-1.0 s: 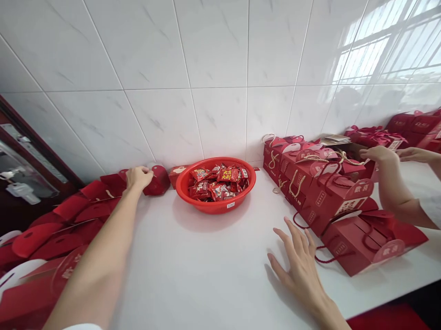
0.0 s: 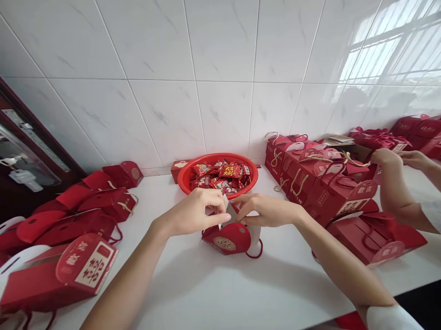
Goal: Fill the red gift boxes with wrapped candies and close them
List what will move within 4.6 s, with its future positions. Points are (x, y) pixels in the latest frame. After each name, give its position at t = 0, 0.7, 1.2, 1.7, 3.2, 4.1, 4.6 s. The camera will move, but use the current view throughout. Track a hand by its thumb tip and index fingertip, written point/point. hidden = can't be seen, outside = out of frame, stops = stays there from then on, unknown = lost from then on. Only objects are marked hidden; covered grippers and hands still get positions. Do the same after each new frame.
small red gift box with red cord handles: (227, 234) (224, 250) (228, 232) stops
left hand: (230, 216)/(221, 226) (210, 264)/(206, 235) (216, 240)/(207, 226) (225, 232)/(210, 228) (209, 181)/(205, 183) (228, 162)/(230, 162) (221, 188)/(223, 181)

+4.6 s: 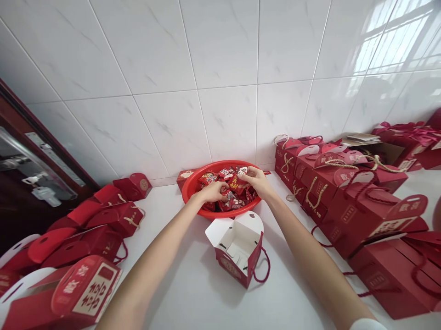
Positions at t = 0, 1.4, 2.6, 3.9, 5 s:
red candy packet with white lettering: hidden hidden hidden (222, 184) (219, 193)
left hand: (227, 199)/(230, 191) (228, 185)/(219, 192) (237, 202)/(242, 199) (221, 171)/(217, 181) (212, 184)/(212, 198)
right hand: (237, 175)/(242, 175) (241, 174)/(243, 174) (241, 173)/(244, 173) (239, 170)/(240, 177) (221, 196)/(225, 201)

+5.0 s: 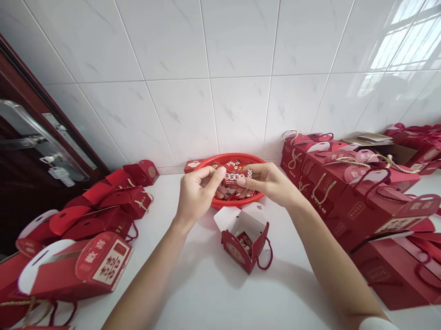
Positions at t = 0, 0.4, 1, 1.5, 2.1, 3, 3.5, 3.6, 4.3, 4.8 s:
small red gift box with red cord handles: (244, 240) (244, 240) (244, 240) (244, 240) (244, 240) (246, 246) (248, 251) (247, 251) stops
red candy packet with white lettering: (233, 179) (236, 182) (248, 243) (248, 243) hidden hidden hidden hidden hidden hidden
red and gold candy packet: hidden hidden (223, 173) (233, 179) (241, 207) (247, 241) hidden hidden hidden hidden
dark slim wrapped candy: hidden hidden (222, 193) (228, 199) (236, 222) (247, 256) hidden hidden hidden hidden
left hand: (226, 170)/(224, 185) (225, 172)/(225, 185) (211, 165)/(211, 176) (220, 169)/(220, 180) (234, 195)/(223, 198) (228, 253)/(223, 231) (247, 270)/(239, 255) (241, 249)/(229, 245) (238, 251)/(237, 237) (238, 250)/(235, 236)
right hand: (236, 181)/(238, 187) (241, 181)/(243, 191) (243, 209)/(251, 206) (243, 194)/(245, 188) (246, 207)/(245, 204) (270, 234)/(266, 212) (257, 224)/(253, 214) (255, 222)/(250, 218) (265, 241)/(269, 239) (277, 256)/(268, 253)

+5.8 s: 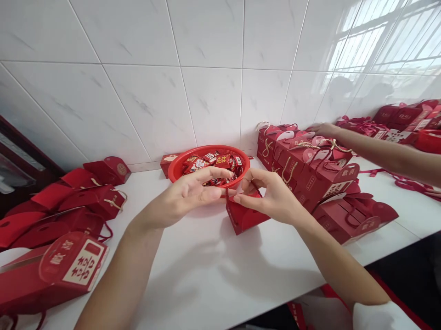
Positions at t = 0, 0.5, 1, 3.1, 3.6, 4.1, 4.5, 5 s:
small red gift box with red cord handles: (246, 209) (252, 219) (414, 178) (365, 176) stops
small red gift box with red and tan handles: (102, 202) (102, 202) (102, 202) (102, 202) (102, 202) (157, 219) (220, 238) (226, 231)
left hand: (220, 189)/(232, 176) (225, 200)/(236, 174) (221, 188)/(226, 178) (188, 155)/(188, 149) (87, 191)/(89, 187) unknown
right hand: (237, 199)/(247, 193) (269, 181)/(279, 183) outside (282, 201)/(278, 192) (250, 215)/(245, 213) (246, 212)/(241, 210) (227, 203)/(223, 208) (229, 214)/(231, 216)

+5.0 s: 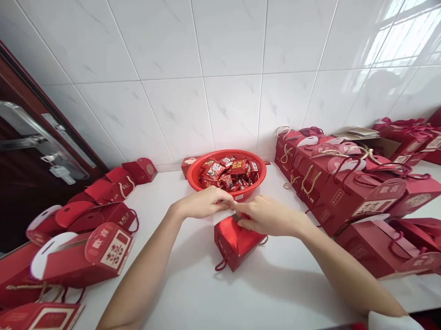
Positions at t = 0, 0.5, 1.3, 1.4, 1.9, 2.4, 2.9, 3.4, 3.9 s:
small red gift box with red and tan handles: (238, 238) (228, 235) (218, 232) (218, 229) stops
left hand: (234, 207)/(236, 216) (233, 215)/(229, 212) (198, 235)/(203, 211) (198, 233)/(203, 210) (208, 188)/(210, 181) (234, 196)/(242, 185) (234, 184)/(236, 178) (235, 173)/(234, 165) (233, 162)/(236, 159)
right hand: (241, 221)/(243, 224) (243, 240)/(253, 220) (236, 236)/(236, 212) (235, 233)/(236, 207) (249, 180)/(249, 178) (245, 160)/(244, 158) (242, 162)/(241, 162) (231, 167)/(230, 163) (243, 155)/(247, 158)

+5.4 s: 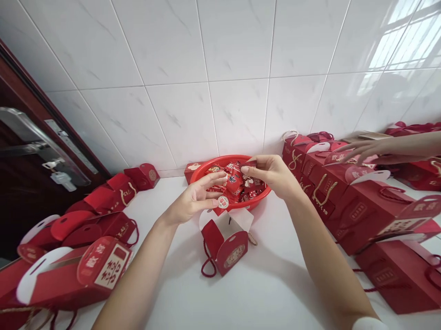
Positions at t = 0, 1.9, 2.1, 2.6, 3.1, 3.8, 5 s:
small red gift box with red and tan handles: (226, 242) (232, 260) (232, 257) (240, 256) (232, 248) (242, 244) (272, 248)
red and white wrapped candies: (234, 181) (232, 257) (232, 257) hidden hidden hidden hidden
left hand: (223, 201)/(228, 173) (208, 236)/(223, 230) (209, 233)/(223, 228) (241, 252)/(233, 238) (232, 243)/(219, 234) (242, 237)/(234, 228) (248, 251)/(239, 253)
right hand: (240, 168)/(239, 171) (258, 244)/(254, 226) (263, 253)/(255, 230) (250, 233)/(249, 219) (242, 235)/(248, 232) (257, 237)/(265, 241) (282, 215)/(279, 209)

